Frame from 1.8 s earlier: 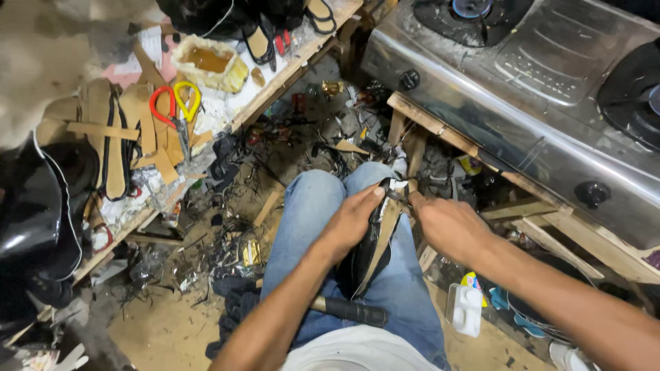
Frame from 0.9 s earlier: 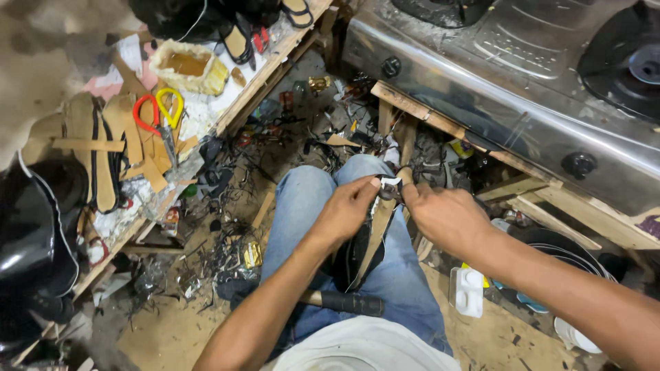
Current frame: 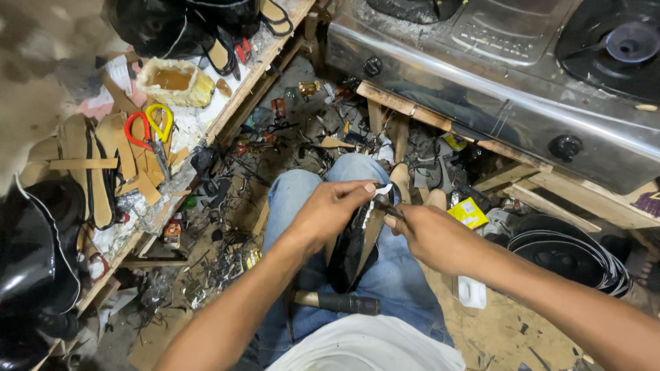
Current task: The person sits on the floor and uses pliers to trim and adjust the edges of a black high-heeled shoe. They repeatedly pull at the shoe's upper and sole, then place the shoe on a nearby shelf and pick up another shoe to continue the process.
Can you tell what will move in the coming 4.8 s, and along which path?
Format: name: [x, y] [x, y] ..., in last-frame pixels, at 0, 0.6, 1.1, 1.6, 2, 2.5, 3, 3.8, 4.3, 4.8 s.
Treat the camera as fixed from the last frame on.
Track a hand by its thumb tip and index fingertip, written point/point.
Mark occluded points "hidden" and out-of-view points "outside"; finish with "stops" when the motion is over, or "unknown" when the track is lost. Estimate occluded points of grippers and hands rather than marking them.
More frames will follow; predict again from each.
black shoe on a last: [355, 241] [383, 261] [369, 236] [297, 193] [313, 203] [289, 205] [290, 211] [251, 197] [262, 195] [258, 201]
metal pincer pliers: [397, 214] [429, 247] [414, 240] [363, 192] [376, 196] [347, 198] [327, 208] [290, 190] [288, 187] [289, 206]
left hand: [373, 187]/[380, 188] [400, 230]/[404, 209] [372, 211]/[371, 197] [308, 182]/[302, 157] [337, 205]/[324, 178] [302, 214]/[285, 176] [296, 223]/[292, 188] [256, 188]/[258, 170] [252, 181]/[265, 164] [256, 200]/[251, 170]
right hand: [387, 221]/[400, 228] [409, 258]/[427, 282] [421, 254]/[420, 245] [349, 195]/[336, 198] [351, 202]/[352, 198] [331, 216]/[337, 223] [326, 234]/[337, 214] [318, 205]/[301, 185] [296, 200]/[298, 190] [291, 221]/[302, 218]

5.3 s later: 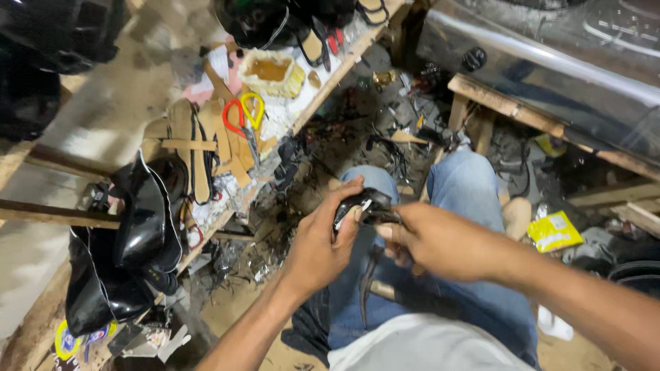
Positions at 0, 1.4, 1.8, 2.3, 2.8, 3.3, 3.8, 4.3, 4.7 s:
black shoe on a last: [359, 207] [358, 188] [361, 181] [363, 177] [364, 183] [403, 183] [420, 191] [425, 195] [426, 203]
metal pincer pliers: [386, 216] [349, 232] [360, 219] [352, 214] [464, 274] [400, 323] stops
hammer with black grip: [397, 295] [397, 295] [397, 295] [397, 295] [397, 295] [395, 300] [406, 296] [504, 258] [464, 221]
left hand: [359, 213]/[358, 186] [333, 218]/[334, 199] [348, 220]/[337, 198] [341, 207]/[340, 191] [355, 203]/[342, 176] [405, 156]/[403, 134] [429, 160]/[433, 140] [407, 137]/[418, 148] [409, 142]/[410, 146]
right hand: [386, 234]/[397, 244] [368, 233]/[370, 228] [368, 232]/[378, 238] [355, 227]/[353, 224] [464, 288]/[481, 263] [385, 308]/[391, 288] [395, 306]/[394, 285] [473, 216]/[464, 212] [460, 209]/[444, 231]

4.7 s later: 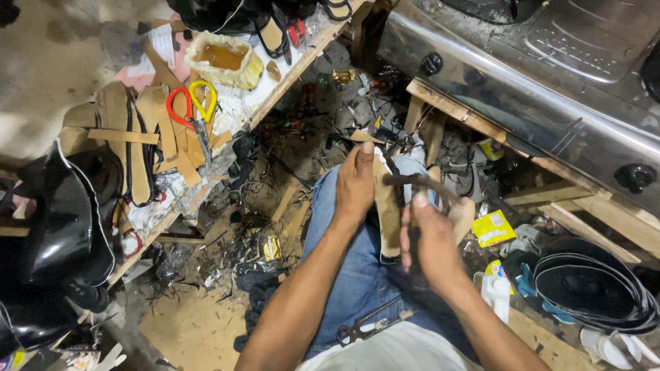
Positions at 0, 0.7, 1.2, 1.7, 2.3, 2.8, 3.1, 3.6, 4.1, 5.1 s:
black shoe on a last: [387, 204] [387, 209] [393, 215] [393, 218] [388, 214] [371, 196] [330, 182] [325, 182] [297, 195] [333, 202]
hammer with black grip: [421, 222] [441, 210] [438, 211] [446, 247] [423, 285] [432, 224] [444, 214] [428, 200] [376, 210] [337, 302]
left hand: [371, 143]/[372, 148] [369, 152]/[370, 153] [368, 162]/[396, 159] [356, 164]/[405, 163] [338, 167]/[392, 159] [340, 160]/[363, 151] [312, 145]/[327, 129] [288, 146]/[322, 132] [265, 163]/[269, 149] [239, 153]/[292, 136]
right hand: [419, 210]/[404, 232] [440, 192]/[417, 215] [445, 200]/[424, 220] [418, 242]/[417, 233] [420, 289]/[420, 272] [434, 244]/[414, 216] [407, 206]/[396, 189] [426, 192]/[398, 200] [372, 197]/[354, 216] [377, 249]/[379, 217]

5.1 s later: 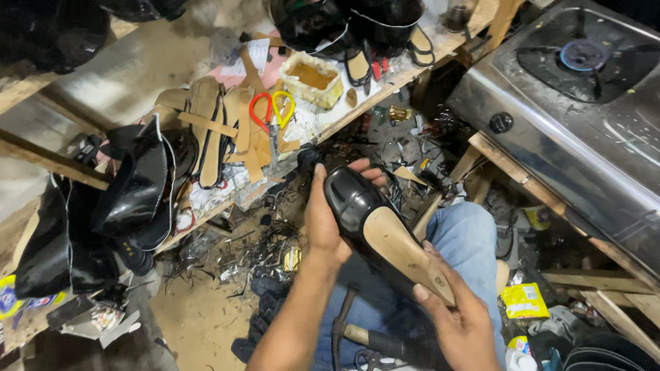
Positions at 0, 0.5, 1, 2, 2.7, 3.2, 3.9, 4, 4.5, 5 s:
black shoe on a last: [387, 235] [425, 254] [418, 257] [394, 237] [356, 256] [367, 245] [375, 257] [373, 252] [383, 235] [423, 238]
left hand: [316, 168]/[365, 164] [411, 235]/[415, 210] [402, 240]/[373, 203] [389, 266]/[381, 197] [369, 251]/[365, 220] [361, 230]/[356, 199] [366, 220]/[358, 197] [360, 214]/[360, 200] [354, 202]/[373, 197] [362, 207]/[357, 189]
right hand: [418, 293]/[426, 261] [479, 245]/[471, 216] [455, 258]/[425, 251] [418, 269]/[391, 225] [381, 237]/[372, 221] [373, 208]/[376, 182] [406, 211]/[401, 189] [412, 212]/[406, 189] [414, 242]/[380, 243] [448, 252]/[428, 233]

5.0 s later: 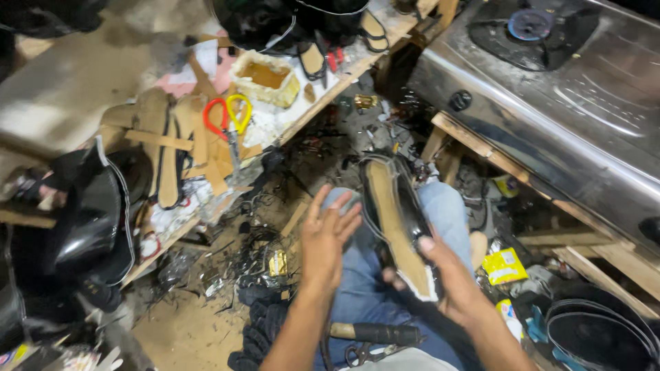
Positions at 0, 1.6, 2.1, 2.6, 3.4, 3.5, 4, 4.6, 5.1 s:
black shoe on a last: [399, 227] hidden hidden [330, 218] [338, 227] [338, 225] [332, 222] stops
metal pincer pliers: [371, 353] [371, 353] [371, 353] [371, 353] [377, 268] [375, 248] [349, 235] [361, 230] [341, 221]
left hand: [334, 205]/[328, 186] [265, 241]/[271, 232] [291, 234]/[297, 224] [338, 231]/[312, 199] [335, 250]/[317, 215] [335, 249]/[318, 217] [321, 260]/[313, 219] [326, 222]/[313, 205] [326, 228]/[313, 202]

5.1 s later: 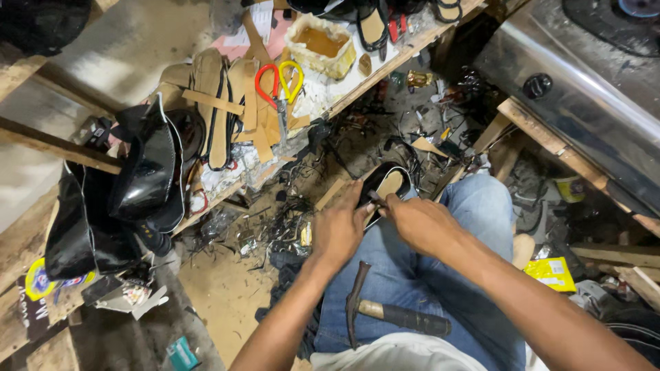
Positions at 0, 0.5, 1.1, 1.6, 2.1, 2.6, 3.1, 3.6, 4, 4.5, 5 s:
black shoe on a last: [373, 201] [366, 209] [374, 218] [373, 208] [369, 215] [370, 214] [372, 220] [372, 220] [342, 178] [364, 241] [371, 190]
metal pincer pliers: [382, 204] [398, 231] [382, 237] [372, 233] [375, 229] [395, 248] [406, 258] [409, 255] [404, 213] [329, 101] [388, 197]
left hand: [366, 209]/[355, 181] [371, 189]/[363, 169] [354, 209]/[362, 200] [355, 217]/[355, 192] [355, 209]/[355, 191] [365, 206]/[360, 187] [409, 191]/[403, 149] [396, 208]/[396, 163] [322, 151]/[284, 135] [330, 272]/[311, 249] [356, 221]/[343, 191]
right hand: [387, 214]/[397, 211] [418, 237]/[415, 230] [403, 249]/[394, 243] [395, 249]/[386, 233] [394, 240]/[389, 231] [416, 264]/[410, 255] [398, 256]/[381, 258] [387, 233]/[374, 251] [399, 220]/[397, 206] [357, 131]/[343, 95] [396, 204]/[386, 192]

